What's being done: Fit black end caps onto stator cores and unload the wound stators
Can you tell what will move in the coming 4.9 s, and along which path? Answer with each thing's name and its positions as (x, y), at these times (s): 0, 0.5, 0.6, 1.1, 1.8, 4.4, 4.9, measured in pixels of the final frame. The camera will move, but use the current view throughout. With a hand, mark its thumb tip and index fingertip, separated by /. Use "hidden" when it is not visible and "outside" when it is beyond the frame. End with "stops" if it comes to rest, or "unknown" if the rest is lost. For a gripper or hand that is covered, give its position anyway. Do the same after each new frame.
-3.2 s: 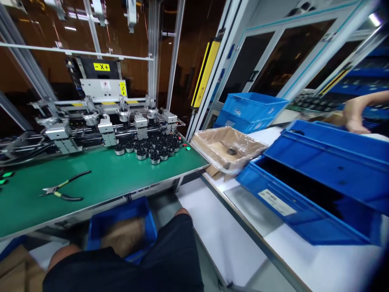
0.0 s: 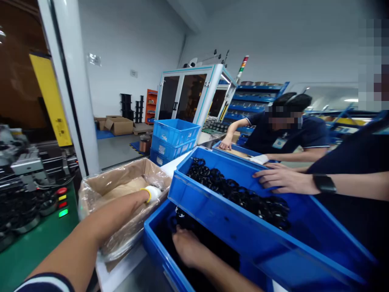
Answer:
silver stator core: hidden hidden (155, 169) (83, 243) outside outside outside
right hand: (185, 253)/(177, 241) (186, 253)/(178, 247) (183, 247)/(175, 242) (176, 229)/(174, 231) outside unknown

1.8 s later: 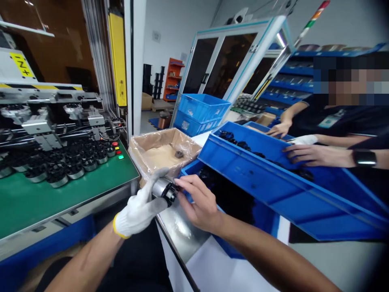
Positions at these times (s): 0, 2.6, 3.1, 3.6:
silver stator core: (161, 188) (172, 204) (152, 186) (164, 191)
black plastic end cap: hidden hidden (221, 142) (179, 194)
left hand: (164, 198)/(161, 171) (167, 215)/(170, 185) (147, 184)/(148, 169) (173, 206)/(166, 176)

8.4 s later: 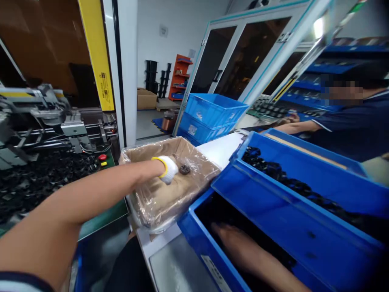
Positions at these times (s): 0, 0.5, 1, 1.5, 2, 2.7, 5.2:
silver stator core: (184, 169) (184, 169) (186, 170) (187, 155) outside (137, 291) (137, 287)
right hand: (223, 238)/(210, 230) (233, 248)/(213, 235) (224, 240)/(211, 237) (219, 233)/(213, 232) outside outside unknown

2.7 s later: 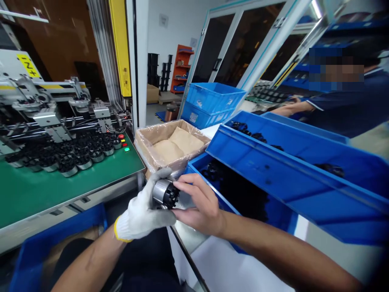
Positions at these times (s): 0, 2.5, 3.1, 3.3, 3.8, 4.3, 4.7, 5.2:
silver stator core: (161, 191) (160, 192) (153, 194) (150, 194) (138, 186) (161, 187) stops
black plastic end cap: (171, 195) (160, 192) (158, 195) (155, 195) hidden hidden hidden hidden
black plastic end cap: hidden hidden hidden hidden (289, 128) (176, 190) stops
left hand: (168, 217)/(164, 172) (162, 205)/(164, 181) (156, 215)/(166, 180) (154, 209)/(164, 181) (137, 193)/(149, 168) (169, 205)/(164, 170) (170, 196)/(164, 168) (168, 199)/(165, 171)

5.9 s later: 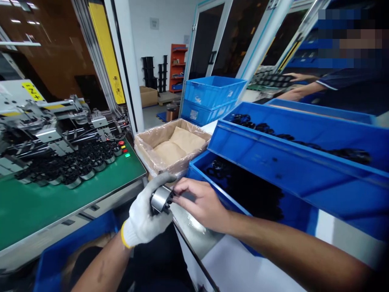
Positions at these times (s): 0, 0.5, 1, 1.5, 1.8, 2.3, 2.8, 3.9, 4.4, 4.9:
silver stator core: (160, 199) (163, 200) (164, 199) (165, 197) (166, 196) (169, 209) (169, 202) (158, 210) (42, 199) hidden
black plastic end cap: (154, 207) hidden hidden hidden hidden (168, 219) hidden hidden hidden hidden
black plastic end cap: (168, 200) hidden hidden hidden (166, 186) (169, 198) (170, 191) (158, 201) (41, 194) hidden
blue plastic bin with white label: (249, 199) (249, 199) (249, 199) (249, 199) (249, 199) (249, 199) (249, 199) (249, 199) (249, 199) (253, 206)
blue plastic bin of black end caps: (301, 166) (301, 166) (301, 166) (301, 166) (301, 166) (301, 166) (301, 166) (301, 166) (301, 166) (323, 160)
right hand: (173, 197)/(174, 194) (179, 201)/(169, 200) (171, 197)/(164, 188) (187, 197)/(178, 181) (175, 205)/(172, 181) (176, 211)/(169, 197) (179, 203)/(171, 192) (173, 211)/(163, 195) (172, 206)/(161, 191) (227, 199)/(235, 202)

